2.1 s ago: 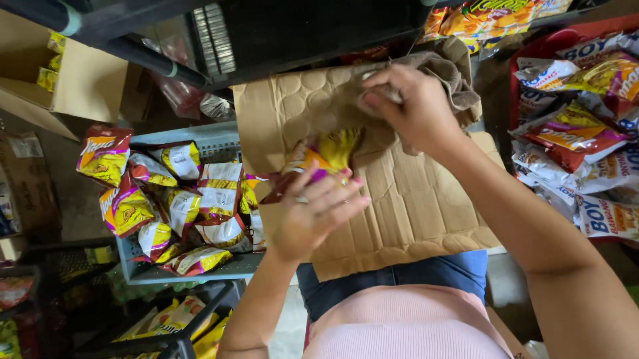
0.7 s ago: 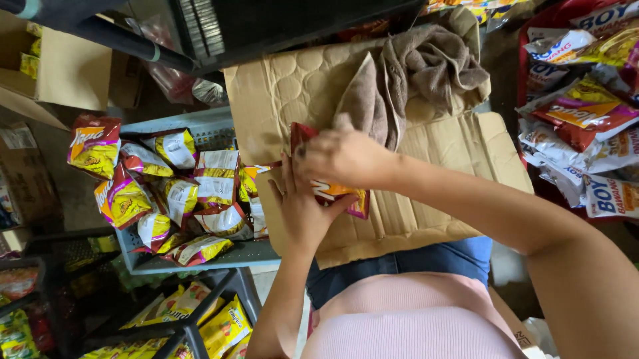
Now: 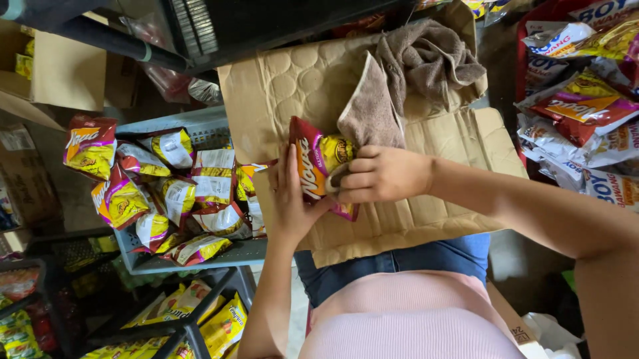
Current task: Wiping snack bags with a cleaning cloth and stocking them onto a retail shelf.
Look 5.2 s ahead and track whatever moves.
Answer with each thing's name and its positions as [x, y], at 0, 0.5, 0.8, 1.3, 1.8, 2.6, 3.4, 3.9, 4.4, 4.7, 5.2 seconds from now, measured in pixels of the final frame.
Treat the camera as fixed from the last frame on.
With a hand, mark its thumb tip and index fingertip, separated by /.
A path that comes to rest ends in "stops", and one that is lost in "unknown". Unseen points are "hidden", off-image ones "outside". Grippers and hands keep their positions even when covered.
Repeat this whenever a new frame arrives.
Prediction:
brown cleaning cloth: [409, 82] [412, 79] [405, 90] [415, 89] [425, 90] [387, 89] [419, 79] [405, 84] [435, 72] [424, 61] [181, 337]
maroon and yellow Nova snack bag: [323, 168] [324, 167] [322, 163] [323, 165] [334, 173] [339, 164] [338, 158] [310, 129] [341, 154] [321, 165] [287, 147]
left hand: [339, 196]/[294, 146] [342, 192]/[294, 145] [342, 192]/[296, 146] [340, 192]/[293, 147] [353, 193]/[308, 143] [299, 176]/[298, 173] [307, 182]/[308, 181] [301, 178]/[302, 177] [309, 181]/[310, 181] [283, 189]/[285, 183] [226, 156]/[228, 145]
right hand: [345, 203]/[343, 195] [357, 184]/[358, 179] [351, 204]/[348, 200] [360, 153]/[355, 147] [316, 151]/[320, 141] [304, 144]/[303, 119] [286, 121]/[296, 123] [288, 168]/[295, 158] [326, 107]/[331, 97] [353, 124]/[353, 118] [324, 151]/[303, 64]

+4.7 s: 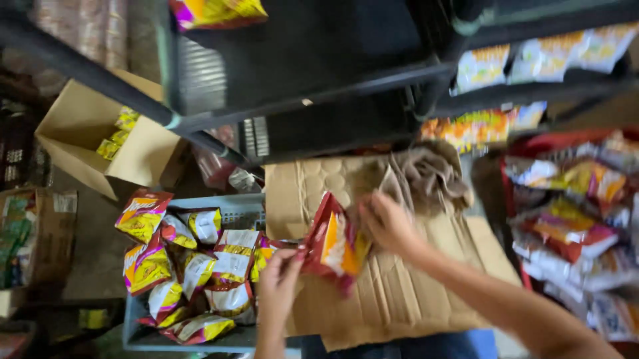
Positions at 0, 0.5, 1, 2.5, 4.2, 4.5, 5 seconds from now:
brown cleaning cloth: [419, 177] [423, 197] stops
maroon and yellow Nova snack bag: [334, 242] [335, 210] [345, 74] outside hidden hidden hidden
maroon and yellow Nova snack bag: hidden hidden hidden hidden [226, 267] [226, 267] [258, 230]
left hand: [300, 260]/[302, 255] [278, 222]/[282, 214] [289, 141]/[244, 87] [235, 39]/outside [237, 219]/[221, 195] [252, 237]/[256, 238] [291, 229]/[298, 234]
right hand: [364, 212]/[364, 207] [344, 228]/[334, 165] [332, 88]/[334, 70] [232, 16]/outside unknown

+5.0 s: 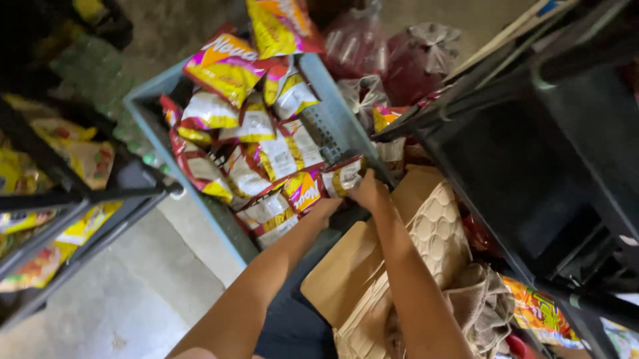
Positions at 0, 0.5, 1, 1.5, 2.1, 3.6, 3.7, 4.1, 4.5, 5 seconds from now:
brown cleaning cloth: [474, 307] [474, 307] [474, 307] [474, 307] [474, 307] [497, 327] [494, 332] [487, 298] stops
maroon and yellow Nova snack bag: [342, 177] [345, 181] [471, 238] outside outside [508, 329] [502, 330] [461, 329] [492, 339] [469, 340]
left hand: [344, 196]/[335, 200] [335, 189]/[326, 194] [392, 228]/[371, 168] [521, 330]/[515, 286] outside/[511, 318] [497, 325]/[465, 289] [493, 327]/[466, 293] [455, 308]/[440, 281] [482, 323]/[453, 287] [458, 311]/[444, 296]
right hand: [347, 191]/[367, 177] [347, 187]/[358, 174] [474, 207]/[480, 190] [580, 348]/[574, 299] [515, 336]/[512, 319] outside outside [458, 320]/[470, 299] [486, 277]/[504, 271] [457, 288]/[472, 279]

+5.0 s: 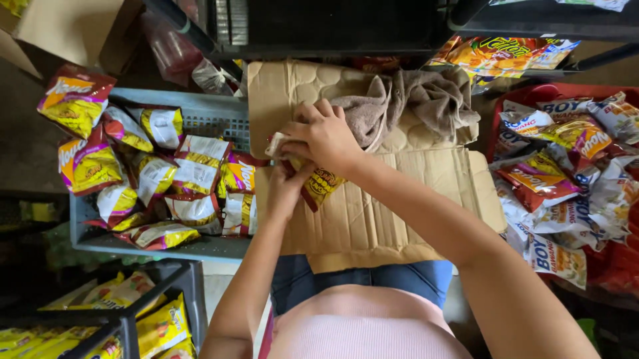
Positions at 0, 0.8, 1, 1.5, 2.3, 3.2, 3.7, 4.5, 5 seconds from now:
brown cleaning cloth: [399, 108] [404, 105] [411, 101] [415, 100] [418, 98] [412, 96] [410, 94] [412, 93] [424, 98]
maroon and yellow Nova snack bag: [315, 177] [296, 153] [300, 159] [305, 157] [303, 141] [319, 160] [323, 167] [323, 152] [329, 152]
left hand: [318, 161]/[307, 160] [299, 166]/[292, 153] [303, 160]/[289, 148] [296, 174]/[285, 169] [309, 178]/[311, 172] [329, 182]/[328, 186] [317, 182]/[320, 185] [316, 179]/[319, 179] [313, 176]/[319, 179]
right hand: [284, 152]/[291, 133] [297, 160]/[304, 144] [299, 133]/[313, 124] [314, 107]/[330, 107] [316, 129]/[330, 122] [307, 117]/[323, 108] [303, 130]/[317, 116] [312, 103]/[326, 94] [354, 103]/[364, 86]

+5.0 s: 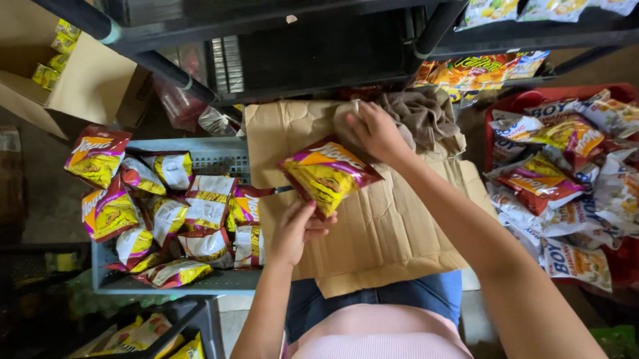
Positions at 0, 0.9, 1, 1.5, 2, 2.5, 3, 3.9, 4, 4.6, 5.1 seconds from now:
brown cleaning cloth: [411, 118] [417, 120] [417, 120] [417, 120] [403, 125] [404, 121] [400, 118] [407, 116] [401, 117] [406, 116] [396, 120]
maroon and yellow Nova snack bag: [329, 176] [339, 154] [346, 155] [340, 154] [321, 176] [325, 176] [324, 185] [323, 171] [316, 171] [321, 167] [314, 160]
left hand: [315, 199]/[322, 202] [368, 177]/[365, 186] [353, 185]/[348, 198] [350, 190]/[350, 204] [336, 203]/[334, 216] [339, 204]/[336, 220] [340, 204]/[337, 219] [336, 199]/[334, 209] [332, 199]/[332, 206] [328, 197]/[331, 207] [329, 203]/[331, 209]
right hand: [348, 129]/[356, 113] [368, 180]/[365, 148] [367, 166]/[369, 150] [361, 168]/[360, 155] [322, 166]/[332, 162] [317, 139]/[318, 126] [297, 159]/[297, 151] [323, 137]/[328, 129] [316, 157]/[319, 150] [334, 139]/[339, 131] [310, 191]/[314, 177]

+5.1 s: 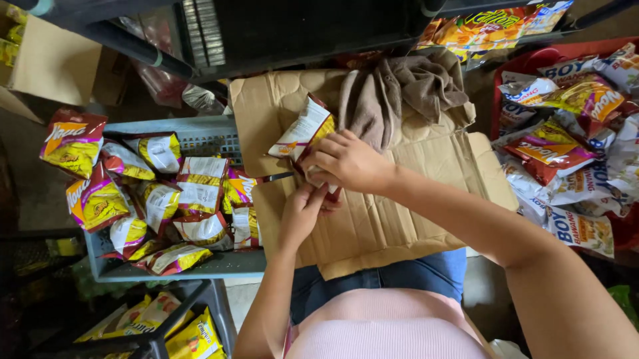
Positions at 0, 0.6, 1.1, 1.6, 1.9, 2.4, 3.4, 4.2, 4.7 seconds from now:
brown cleaning cloth: [397, 98] [393, 98] [402, 99] [411, 91] [399, 95] [400, 97] [397, 100] [397, 100] [411, 94]
maroon and yellow Nova snack bag: [310, 143] [302, 143] [317, 141] [318, 148] [315, 157] [327, 178] [340, 191] stops
left hand: [326, 187]/[329, 194] [321, 184]/[328, 184] [315, 182]/[325, 183] [324, 186]/[333, 191] [330, 187]/[336, 195] [328, 207]/[329, 209] [294, 155]/[301, 159] [296, 157]/[303, 163] [300, 158]/[305, 166]
right hand: [306, 177]/[310, 161] [285, 155]/[287, 149] [326, 185]/[327, 175] [338, 118]/[341, 109] [299, 138]/[302, 127] [305, 143]/[302, 135] [315, 157]/[318, 151] [312, 154]/[314, 147] [375, 134]/[375, 124]

